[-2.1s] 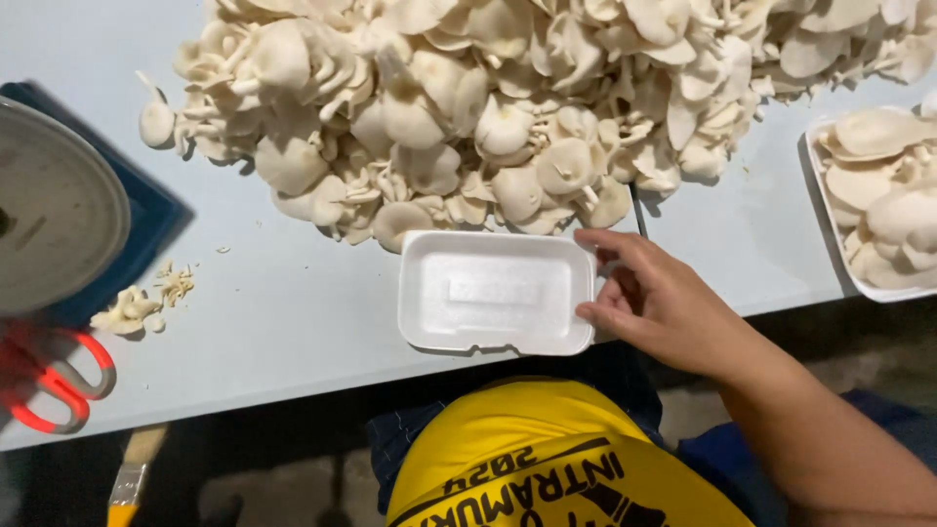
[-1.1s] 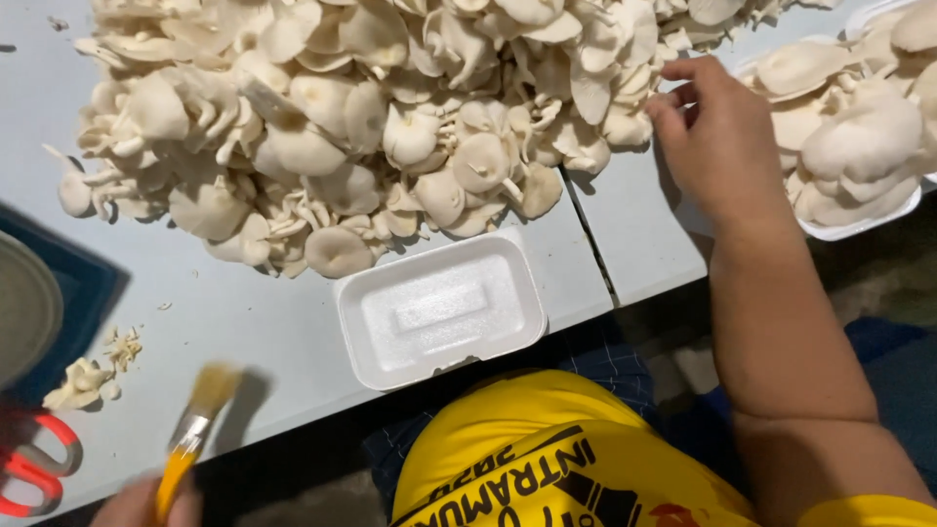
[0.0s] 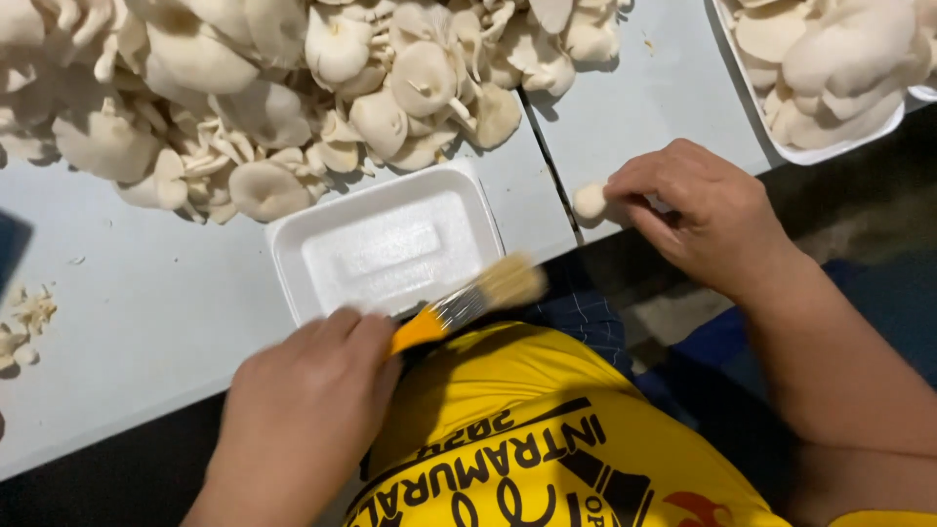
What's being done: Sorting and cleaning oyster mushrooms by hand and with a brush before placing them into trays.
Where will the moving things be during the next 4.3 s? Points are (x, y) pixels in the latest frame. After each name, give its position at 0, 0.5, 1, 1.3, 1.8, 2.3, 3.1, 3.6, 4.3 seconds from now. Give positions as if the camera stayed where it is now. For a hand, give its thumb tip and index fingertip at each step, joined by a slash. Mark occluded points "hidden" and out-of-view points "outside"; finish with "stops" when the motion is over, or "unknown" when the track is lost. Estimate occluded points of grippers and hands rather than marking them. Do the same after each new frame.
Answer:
yellow-handled paintbrush: (460, 307) (558, 253) (171, 351) (223, 342) (239, 329) (201, 301) (161, 369) (199, 387) (144, 362)
small oyster mushroom: (590, 202) (637, 207) (378, 238) (314, 265) (314, 265) (314, 265) hidden hidden hidden
small oyster mushroom: hidden hidden hidden hidden hidden (201, 241) (327, 274) (329, 288) (329, 288)
left hand: (386, 350)/(373, 360) (439, 321)/(451, 322) (158, 435)/(138, 468) (206, 423)/(194, 435) (221, 409)/(199, 420) (180, 388)/(156, 407) (151, 457)/(137, 481) (186, 464)/(172, 485) (135, 451)/(120, 469)
right hand: (616, 200)/(611, 189) (658, 215)/(655, 205) (401, 255)/(411, 242) (338, 191)/(339, 179) (332, 128)/(344, 127) (217, 218)/(229, 217) (368, 263)/(356, 260) (195, 210)/(173, 209) (158, 276)/(98, 259)

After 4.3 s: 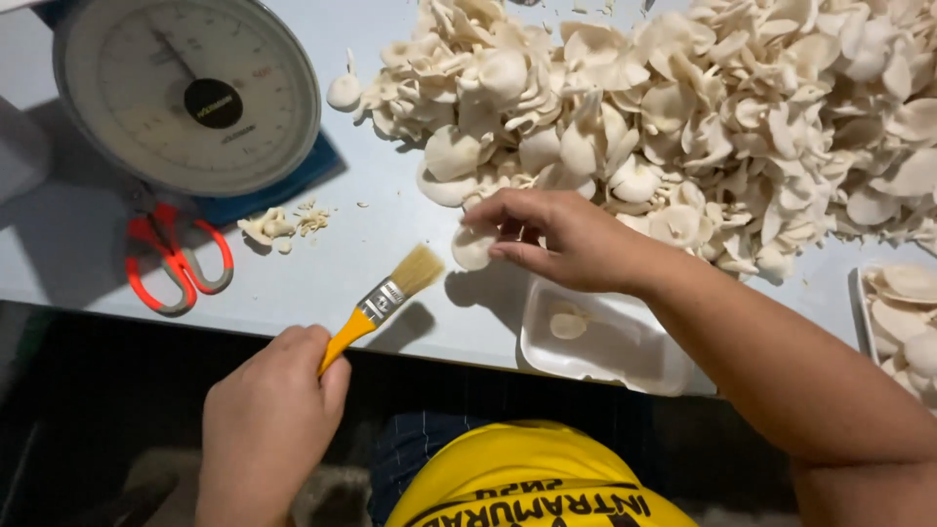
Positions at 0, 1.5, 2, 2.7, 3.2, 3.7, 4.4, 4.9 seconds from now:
yellow-handled paintbrush: (382, 302) (312, 309) (342, 318) hidden hidden (360, 273) (418, 272) (298, 382)
flat round oyster mushroom: (473, 246) (566, 329) stops
round thin-stemmed oyster mushroom: hidden hidden hidden hidden hidden hidden (523, 250) (422, 333)
left hand: (333, 364)/(315, 372) (281, 375)/(266, 389) (302, 380)/(287, 397) unknown
right hand: (493, 255)/(462, 224) (607, 322)/(597, 305) (497, 191)/(497, 194) (644, 170)/(648, 166) (819, 144)/(786, 136) (692, 173)/(691, 159) (541, 239)/(528, 234) (445, 318)/(440, 307)

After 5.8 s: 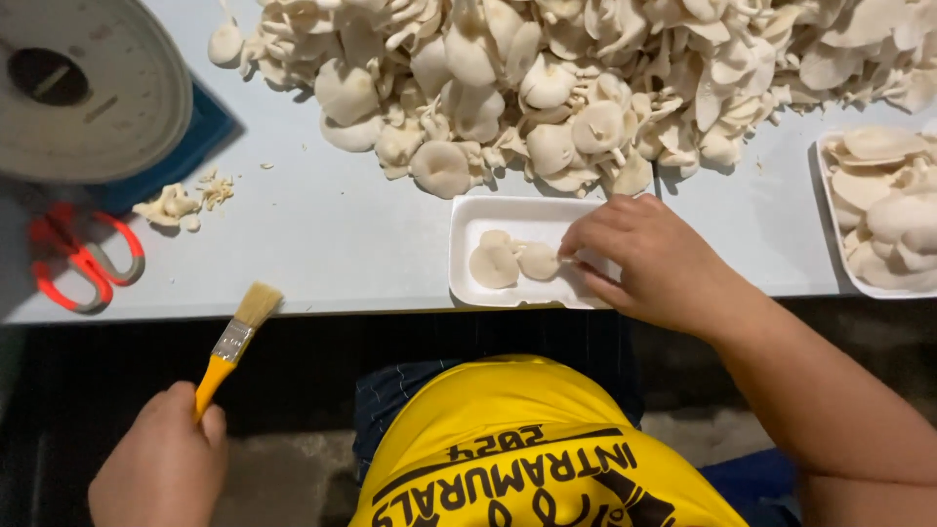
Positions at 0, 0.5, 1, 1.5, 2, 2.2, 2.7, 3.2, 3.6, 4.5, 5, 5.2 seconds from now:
yellow-handled paintbrush: (233, 341) (194, 354) (223, 326) (400, 207) (226, 256) (225, 268) (69, 359) (144, 330) (323, 230) (316, 242) stops
tiny oyster mushroom: hidden hidden (594, 8) (472, 150) (517, 225) (504, 232) (488, 227) stops
left hand: (209, 410)/(195, 433) (189, 396)/(183, 416) (202, 389)/(194, 415) (348, 271)/(330, 271) (201, 330)/(182, 339) (202, 340)/(185, 355) (76, 437)/(64, 448) (136, 404)/(117, 422) (287, 297)/(265, 298) (279, 298)/(264, 300) stops
right hand: (573, 274)/(565, 258) (651, 93)/(655, 71) (595, 18)/(602, 6) (479, 154)/(463, 147) (528, 223)/(529, 219) (516, 234)/(511, 212) (282, 329)/(202, 301) (359, 191)/(276, 152) (392, 147)/(406, 151) (496, 188)/(498, 187) (400, 121)/(412, 123) (345, 136)/(349, 144)

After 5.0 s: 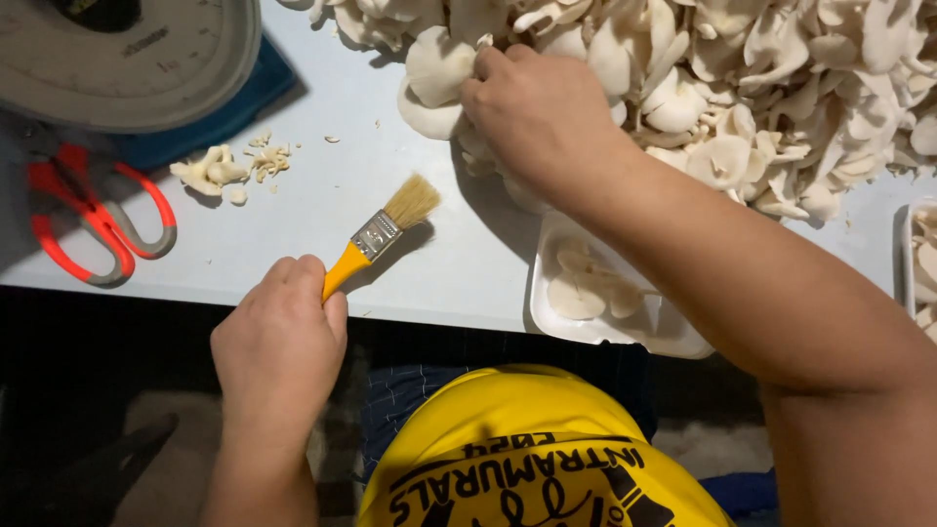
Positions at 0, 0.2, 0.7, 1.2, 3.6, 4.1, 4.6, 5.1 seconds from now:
yellow-handled paintbrush: (376, 236) (377, 234) (378, 229) (373, 233) hidden hidden (325, 226) (316, 229)
right hand: (492, 113)/(506, 119) (453, 132)/(454, 141) (508, 118)/(498, 114) (600, 159)/(585, 151) outside (847, 33)/outside (864, 30)/(902, 16) (870, 43)/(884, 42)

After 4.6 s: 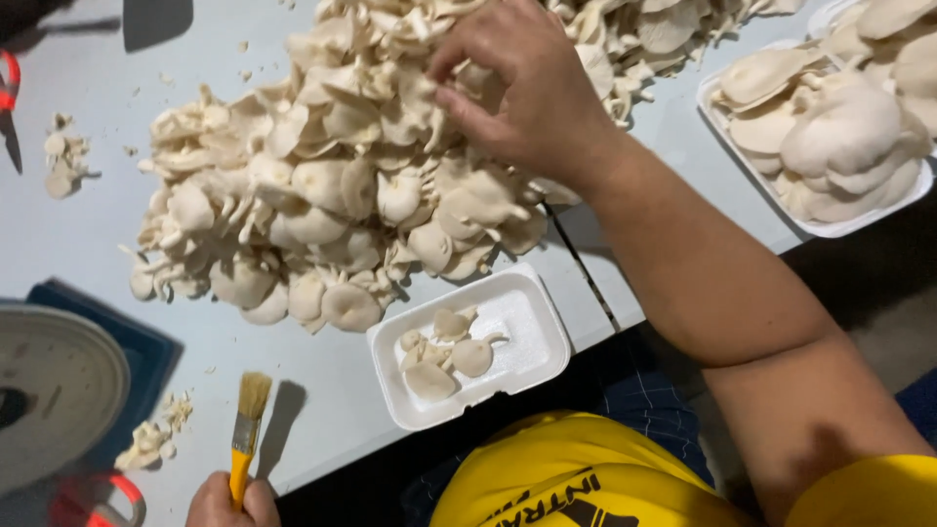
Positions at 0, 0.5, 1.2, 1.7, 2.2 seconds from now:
yellow-handled paintbrush: (244, 433) (248, 434) (326, 383) (218, 441) (227, 437)
small round oyster mushroom: hidden (442, 106) (329, 369) (375, 352) (416, 338)
left hand: (245, 489)/(237, 517) (250, 490)/(243, 517) (297, 456)/(283, 468) (219, 510)/outside (227, 497)/(220, 520)
right hand: (430, 96)/(435, 77) (432, 108)/(436, 103) (331, 366)/(326, 359) (452, 335)/(443, 335) (456, 358)/(457, 344)

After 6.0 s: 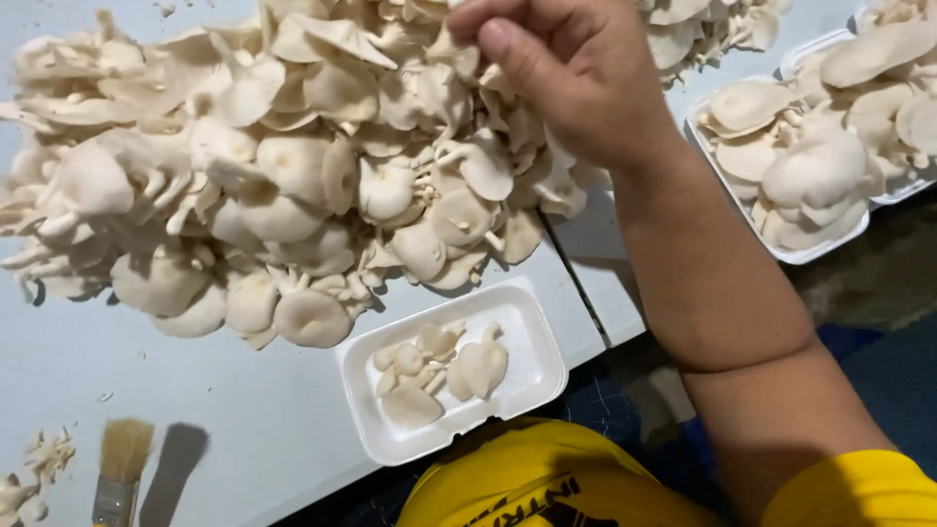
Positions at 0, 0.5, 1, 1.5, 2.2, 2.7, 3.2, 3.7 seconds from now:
yellow-handled paintbrush: hidden hidden (112, 501) (127, 491) (136, 484) (133, 483) (133, 483) (310, 390)
small oyster mushroom piece: hidden hidden (473, 155) (494, 329) (496, 328) (496, 328) (496, 328) hidden
oval oyster mushroom: hidden hidden hidden hidden hidden hidden (445, 62) (367, 333)

